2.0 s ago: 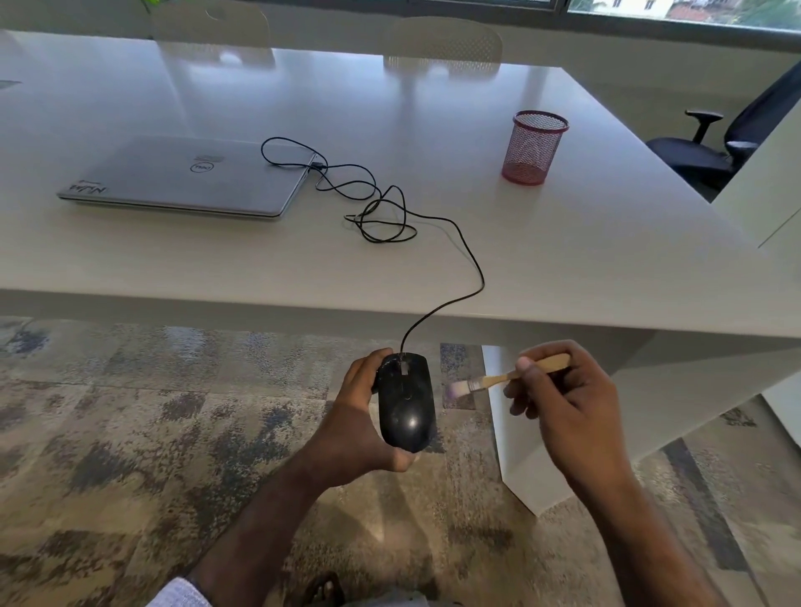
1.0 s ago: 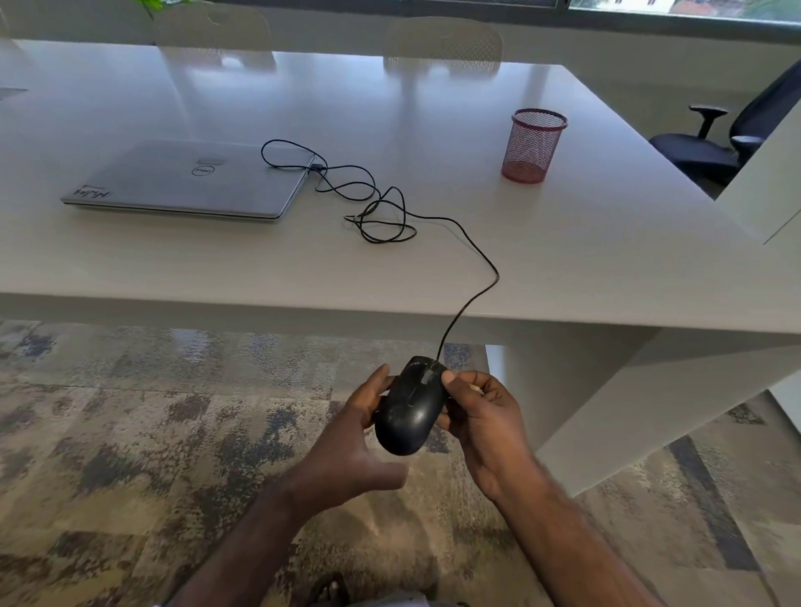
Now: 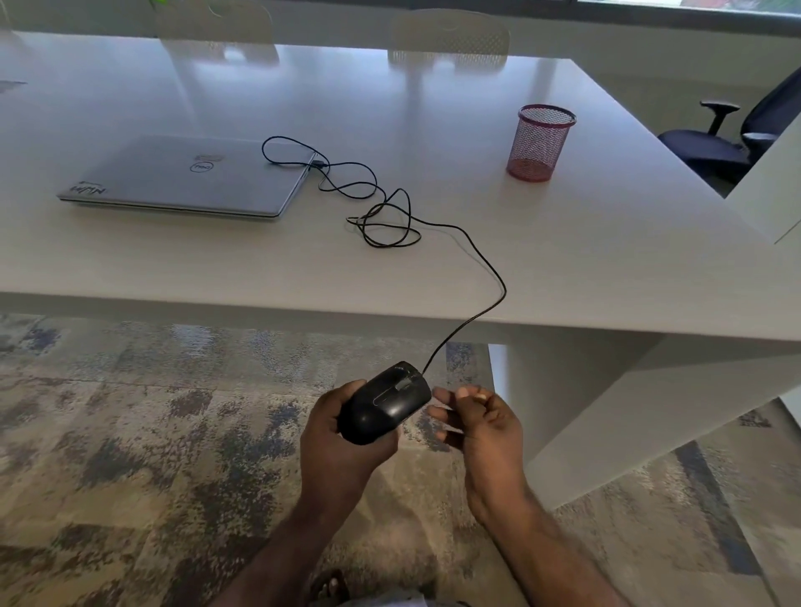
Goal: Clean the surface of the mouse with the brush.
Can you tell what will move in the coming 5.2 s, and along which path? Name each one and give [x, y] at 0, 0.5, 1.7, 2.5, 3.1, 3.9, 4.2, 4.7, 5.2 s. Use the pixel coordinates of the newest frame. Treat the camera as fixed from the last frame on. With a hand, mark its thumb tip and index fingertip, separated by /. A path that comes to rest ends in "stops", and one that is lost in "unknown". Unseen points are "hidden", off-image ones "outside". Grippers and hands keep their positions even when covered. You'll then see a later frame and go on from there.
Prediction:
black wired computer mouse: [383, 402] [378, 402] [392, 402] [396, 402] [399, 406] [397, 403] stops
small wooden-handled brush: [481, 396] [508, 372] [458, 365] [466, 344] [448, 352] [470, 355] [466, 352] [477, 348] [475, 361]
right hand: [460, 388]/[455, 390] [533, 355]/[509, 364] [465, 344]/[464, 355] [474, 325]/[474, 337] [458, 328]/[458, 341] [479, 332]/[477, 347] [479, 330]/[475, 345] [492, 327]/[486, 341] [491, 340]/[483, 354]

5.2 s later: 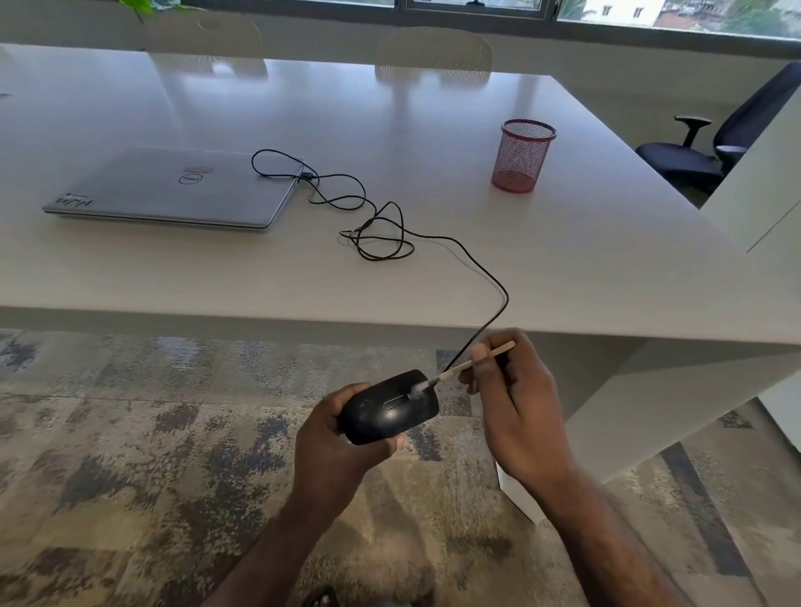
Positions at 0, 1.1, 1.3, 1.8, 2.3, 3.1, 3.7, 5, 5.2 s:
small wooden-handled brush: [463, 367] [464, 370] [468, 386] [463, 377] [455, 381] [478, 371] [469, 361] [447, 355] [420, 373]
right hand: [478, 346]/[471, 359] [480, 355]/[471, 366] [474, 366]/[471, 381] [474, 360]/[471, 370] [468, 362]/[463, 374] [493, 354]/[485, 365] [486, 349]/[475, 356] [455, 334]/[446, 340] [424, 357]/[413, 363]

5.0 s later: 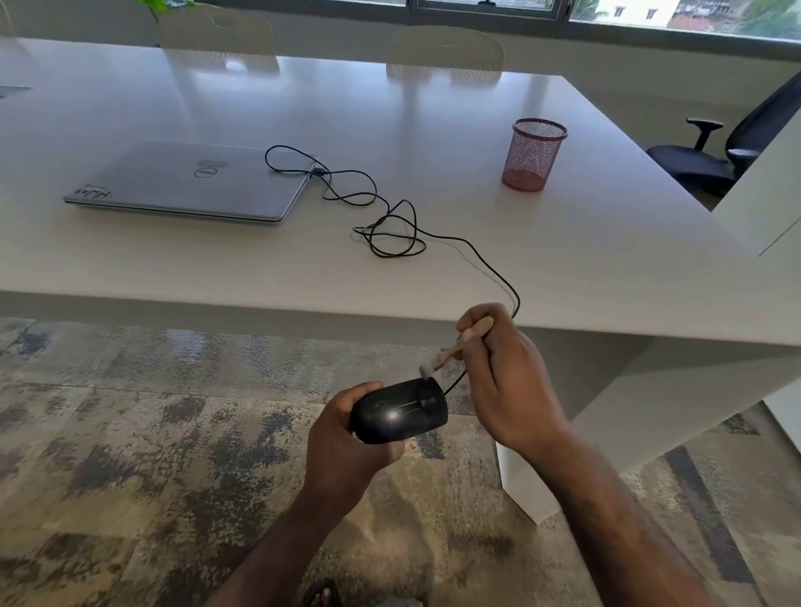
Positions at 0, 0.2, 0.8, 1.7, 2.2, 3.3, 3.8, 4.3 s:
small wooden-handled brush: [457, 348] [430, 365] [398, 385] [389, 383] [433, 364] [442, 383] [449, 378] [458, 374]
left hand: [401, 454]/[381, 392] [400, 453]/[382, 395] [407, 444]/[383, 387] [416, 431]/[393, 402] [408, 440]/[384, 386] stops
right hand: [465, 328]/[456, 333] [433, 349]/[423, 354] [409, 360]/[398, 366] [389, 372]/[381, 376] [441, 353]/[431, 355] [455, 371]/[445, 376] [461, 369]/[451, 372] [473, 369]/[460, 367]

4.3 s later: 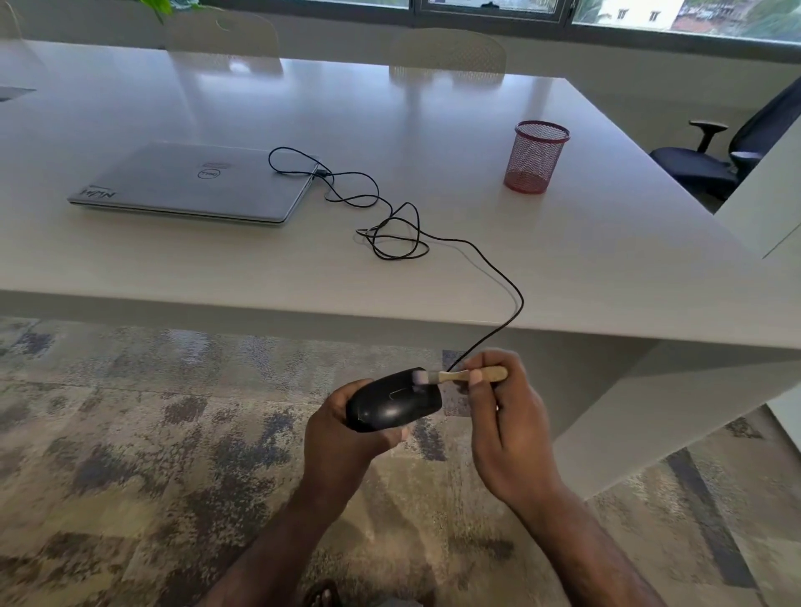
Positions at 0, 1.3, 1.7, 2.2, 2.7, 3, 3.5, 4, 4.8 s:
small wooden-handled brush: [459, 375] [437, 404] [443, 403] [442, 407] [443, 401] [408, 417] [404, 421] [413, 407] [462, 392]
left hand: [405, 440]/[385, 393] [400, 423]/[381, 381] [395, 420]/[380, 382] [396, 418]/[379, 381] [399, 420]/[379, 383] [403, 428]/[384, 385] [408, 429]/[388, 383] [407, 432]/[390, 388] [404, 417]/[382, 376]
right hand: [475, 371]/[461, 369] [451, 398]/[440, 400] [455, 400]/[445, 400] [454, 405]/[443, 401] [451, 399]/[440, 399] [421, 409]/[411, 411] [419, 409]/[408, 416] [425, 395]/[414, 401] [476, 395]/[467, 391]

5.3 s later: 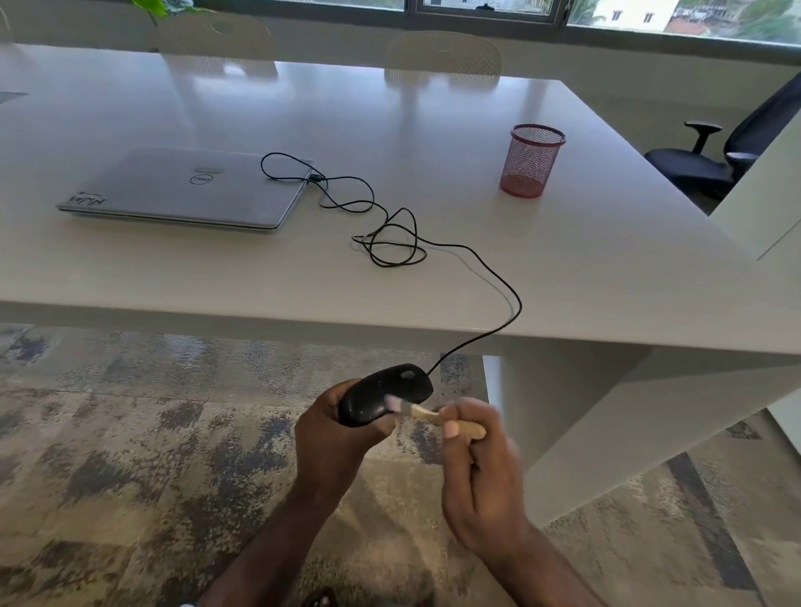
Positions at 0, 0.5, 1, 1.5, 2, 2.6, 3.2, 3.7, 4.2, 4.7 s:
black wired computer mouse: [384, 394] [383, 393] [379, 400] [395, 411] [415, 414] [404, 421] [386, 405] [380, 395] [379, 389] [379, 388]
small wooden-handled brush: [434, 418] [412, 429] [415, 420] [440, 397] [455, 382] [456, 374] [466, 406] [458, 414] stops
left hand: [398, 423]/[381, 385] [404, 421]/[382, 385] [395, 428]/[376, 395] [413, 437]/[393, 395] [387, 408]/[403, 411] [389, 413]/[397, 417] [371, 399]/[383, 406] [366, 393]/[375, 405] [365, 387]/[363, 405] [365, 386]/[369, 403]
right hand: [452, 412]/[439, 410] [421, 424]/[409, 420] [426, 415]/[411, 415] [460, 405]/[451, 394] [485, 386]/[473, 379] [486, 367]/[472, 366] [496, 376]/[481, 394] [488, 388]/[470, 401] [499, 391]/[477, 397] [499, 397]/[478, 401]

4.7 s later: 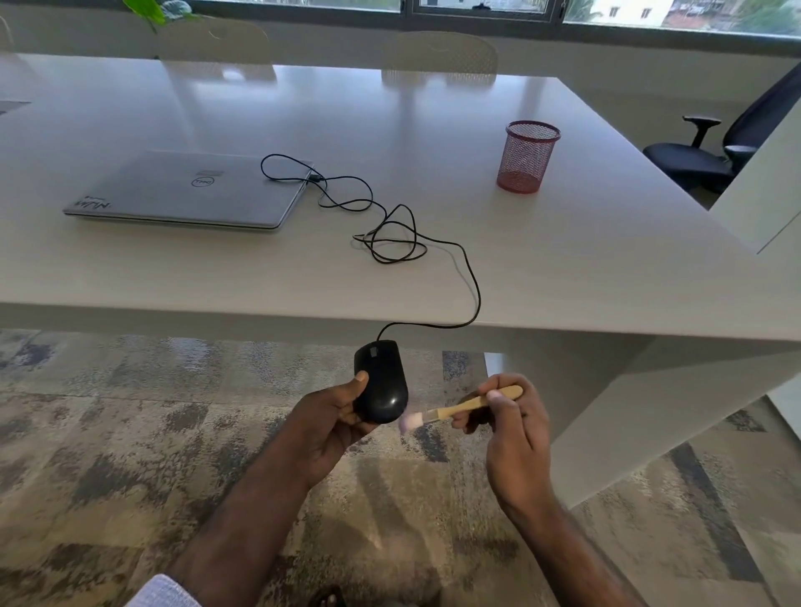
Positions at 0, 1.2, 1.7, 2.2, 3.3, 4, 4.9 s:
black wired computer mouse: [380, 382] [379, 382] [382, 382] [384, 382] [405, 407] [410, 417] [404, 421]
small wooden-handled brush: [462, 407] [456, 394] [445, 399] [434, 398] [471, 385] [458, 390] [441, 399]
left hand: [367, 380]/[370, 396] [368, 380]/[378, 386] [373, 378]/[381, 382] [374, 380]/[383, 384] [392, 408]/[377, 369] [427, 488]/[382, 367] [419, 480]/[406, 378]
right hand: [497, 387]/[476, 391] [486, 389]/[466, 384] [475, 392]/[457, 389] [463, 391]/[445, 389] [482, 374]/[467, 375] [471, 388]/[458, 381] [458, 371]/[447, 383]

